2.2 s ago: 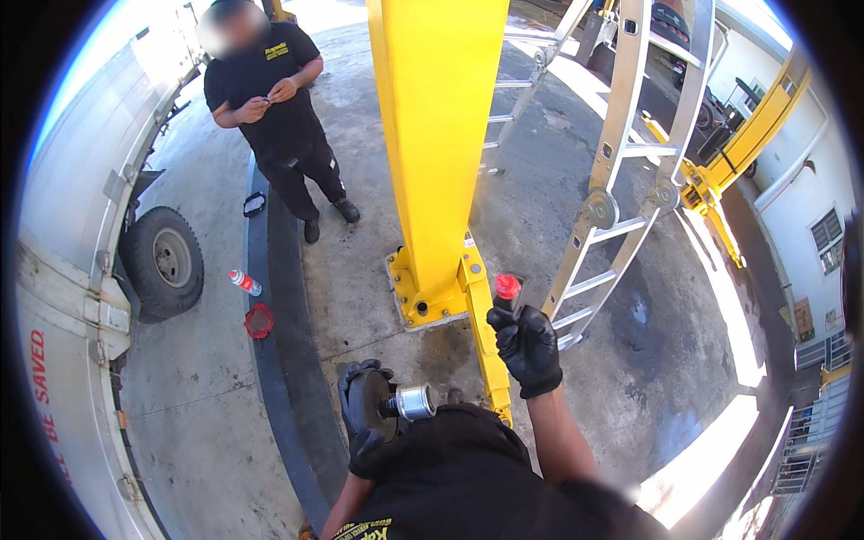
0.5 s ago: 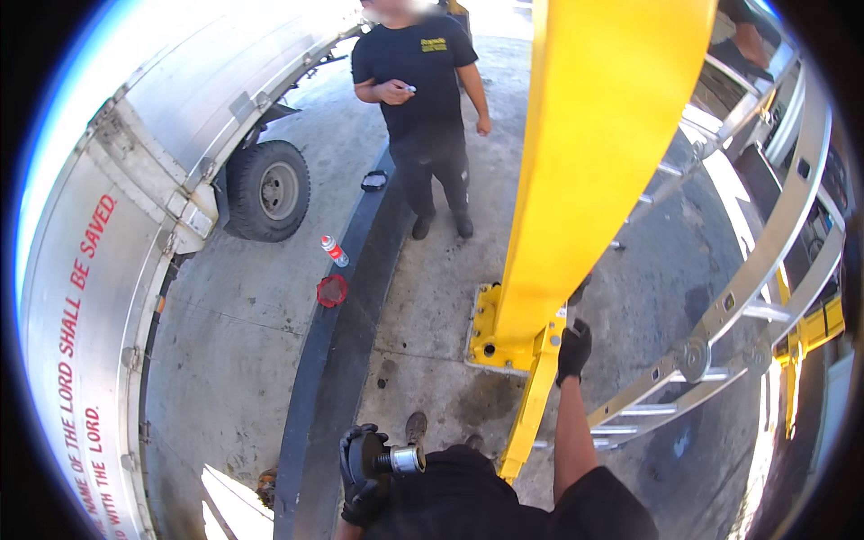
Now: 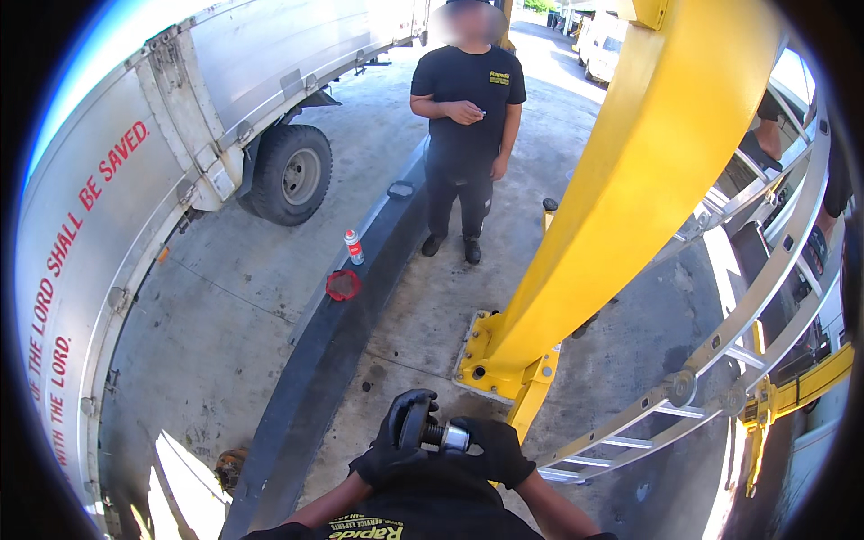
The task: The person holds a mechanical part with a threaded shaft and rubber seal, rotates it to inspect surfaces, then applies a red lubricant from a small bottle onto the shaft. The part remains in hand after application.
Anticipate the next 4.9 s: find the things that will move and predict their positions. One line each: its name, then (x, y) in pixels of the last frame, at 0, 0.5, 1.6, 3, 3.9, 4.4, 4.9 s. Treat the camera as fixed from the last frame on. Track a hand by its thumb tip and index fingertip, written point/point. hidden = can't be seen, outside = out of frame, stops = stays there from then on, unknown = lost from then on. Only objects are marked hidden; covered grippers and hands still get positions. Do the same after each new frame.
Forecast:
black round pad with threaded shaft and silver sleeve: (429, 432) (378, 428) (349, 405) (331, 393) (331, 398) (337, 399) (329, 397)
left hand: (436, 453)/(426, 395) (375, 448)/(373, 390) (332, 420)/(353, 370) (311, 404)/(339, 362) (316, 411)/(336, 366) (342, 424)/(339, 372) (330, 415)/(341, 371)
right hand: (457, 449)/(457, 419) (403, 450)/(408, 420) (363, 422)/(380, 409) (345, 416)/(357, 378) (341, 416)/(357, 380) (339, 416)/(358, 391) (331, 405)/(345, 390)

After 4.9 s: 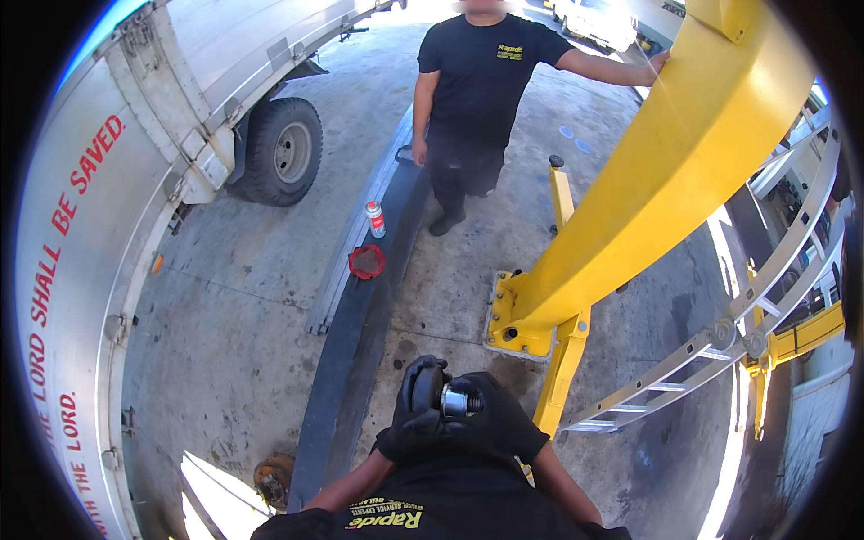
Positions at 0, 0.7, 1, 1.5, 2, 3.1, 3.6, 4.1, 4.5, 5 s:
black round pad with threaded shaft and silver sleeve: (441, 397) (443, 396) (442, 397) (441, 397) (438, 396) (440, 394) (441, 388) (452, 386) (493, 361) (542, 341)
left hand: (451, 418)/(438, 363) (456, 420)/(442, 362) (453, 422)/(441, 365) (440, 420)/(437, 362) (461, 425)/(440, 365) (449, 418)/(440, 366) (452, 416)/(443, 384) (466, 398)/(461, 365) (508, 383)/(499, 342) (550, 354)/(542, 323)
right hand: (454, 407)/(461, 385) (455, 412)/(463, 388) (454, 413)/(461, 390) (453, 412)/(458, 388) (454, 411)/(459, 374) (447, 412)/(458, 389) (452, 407)/(461, 381) (465, 404)/(470, 375) (510, 381)/(513, 349) (562, 363)/(559, 331)

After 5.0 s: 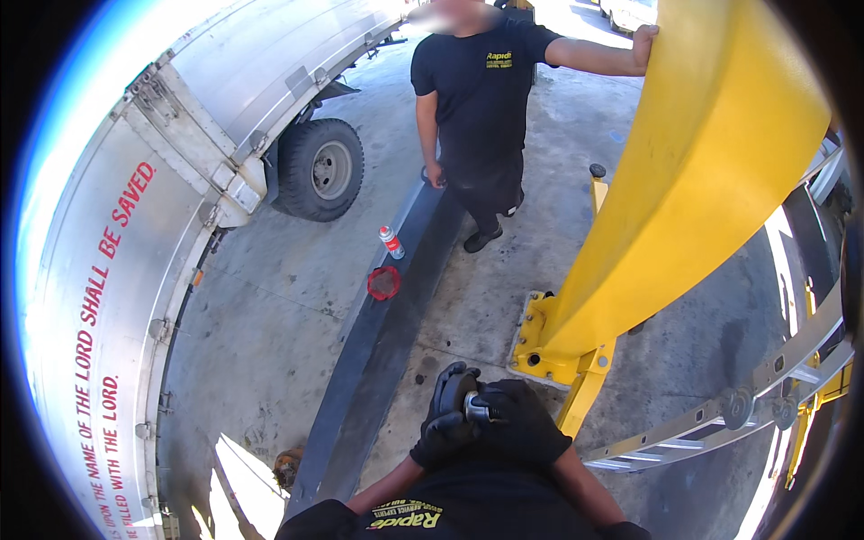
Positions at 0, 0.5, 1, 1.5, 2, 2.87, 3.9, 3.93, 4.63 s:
black round pad with threaded shaft and silver sleeve: (466, 402) (494, 410) (509, 412) (514, 406) (521, 406) (517, 406) (500, 416) (502, 414) (491, 413)
left hand: (484, 414)/(477, 381) (513, 419)/(502, 390) (529, 423)/(516, 390) (530, 414)/(519, 381) (533, 416)/(521, 382) (535, 417)/(521, 382) (507, 423)/(504, 395) (503, 421)/(507, 394) (490, 415)/(498, 397)
right hand: (479, 431)/(479, 397) (510, 424)/(507, 395) (523, 426)/(521, 393) (528, 410)/(528, 385) (533, 412)/(531, 391) (529, 422)/(528, 389) (641, 347)/(630, 343) (646, 346)/(638, 342) (651, 317)/(655, 313)

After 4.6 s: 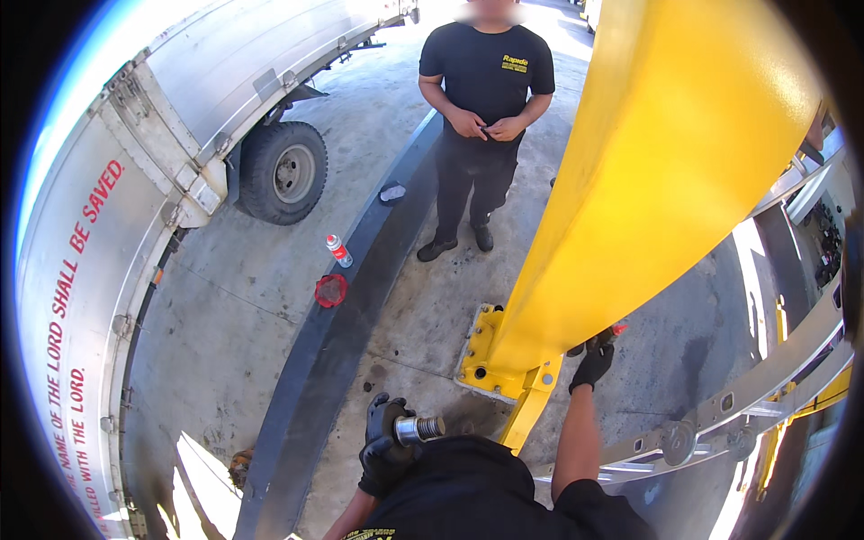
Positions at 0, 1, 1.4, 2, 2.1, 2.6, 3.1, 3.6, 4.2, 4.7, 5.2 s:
black round pad with threaded shaft and silver sleeve: (401, 429) (338, 425) (315, 424) (307, 430) (302, 432) (303, 434) (305, 434) stops
small dark lubricant bottle with red nozzle: (599, 339) (424, 387) (383, 408) (356, 417) (350, 422) (350, 432) (334, 426) (332, 431) (343, 438) (340, 440) (350, 439)
left hand: (398, 432)/(411, 414) (350, 431)/(344, 412) (325, 430)/(319, 408) (295, 440)/(308, 401) (290, 441)/(305, 400) (297, 451)/(305, 402) (299, 451)/(307, 402) unknown
right hand: (597, 340)/(603, 336) (411, 398)/(420, 377) (383, 423)/(383, 414) (365, 422)/(362, 405) (356, 424)/(356, 410) (346, 435)/(364, 415) (322, 436)/(334, 414) (319, 441)/(331, 421) (331, 445)/(345, 430) (329, 448)/(341, 429) (335, 448)/(351, 429)

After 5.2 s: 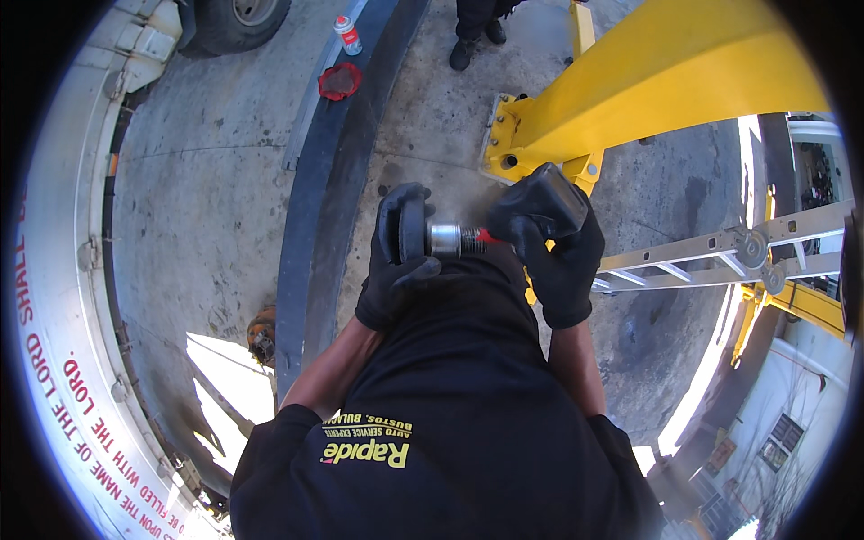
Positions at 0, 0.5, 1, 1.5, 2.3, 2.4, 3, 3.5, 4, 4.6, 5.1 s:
black round pad with threaded shaft and silver sleeve: (429, 239) (431, 243) (451, 238) (476, 210) (522, 185) (521, 186) (525, 190) (533, 180) (464, 185) (435, 202) (428, 217)
small dark lubricant bottle with red nozzle: (536, 207) (540, 206) (563, 202) (642, 193) (644, 133) (642, 131) hidden hidden hidden hidden hidden
left hand: (434, 265)/(416, 192) (438, 271)/(417, 191) (458, 266)/(439, 191) (483, 236)/(468, 192) (523, 197)/(506, 166) (524, 198)/(504, 169) (533, 213)/(518, 184) (545, 198)/(507, 147) (476, 209)/(442, 148) (426, 226)/(417, 165) (418, 242)/(412, 174)
right hand: (510, 228)/(533, 192) (519, 224)/(540, 190) (547, 216)/(563, 189) (656, 195)/(641, 184) (645, 127)/(648, 124) (644, 124)/(648, 123) (652, 162)/(629, 161) (556, 195)/(548, 164) (498, 208)/(489, 165) (454, 223)/(458, 189) (451, 240)/(453, 204)

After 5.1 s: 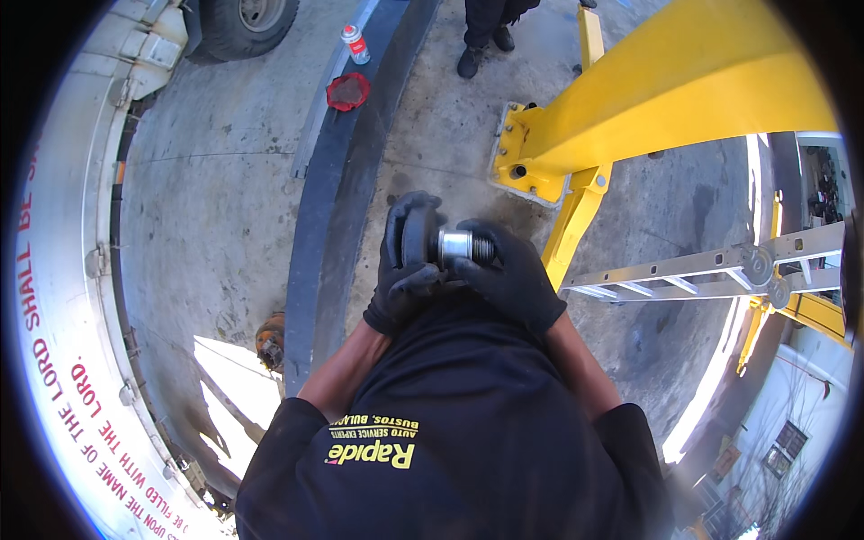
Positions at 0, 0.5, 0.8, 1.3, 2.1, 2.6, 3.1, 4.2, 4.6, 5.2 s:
black round pad with threaded shaft and silver sleeve: (439, 244) (433, 249) (430, 254) (430, 251) (432, 260) (440, 261) (443, 269) (442, 265) (453, 258) (540, 227)
left hand: (429, 271)/(423, 199) (429, 279)/(420, 201) (427, 285)/(418, 201) (430, 282)/(421, 202) (432, 291)/(420, 214) (439, 283)/(425, 215) (444, 283)/(431, 214) (427, 281)/(426, 213) (443, 271)/(438, 208) (556, 261)/(522, 180)
right hand: (461, 267)/(464, 231) (459, 277)/(457, 246) (467, 283)/(460, 257) (463, 274)/(464, 237) (460, 276)/(468, 240) (463, 281)/(470, 247) (475, 296)/(477, 262) (469, 292)/(473, 253) (480, 282)/(491, 243) (561, 252)/(564, 214)

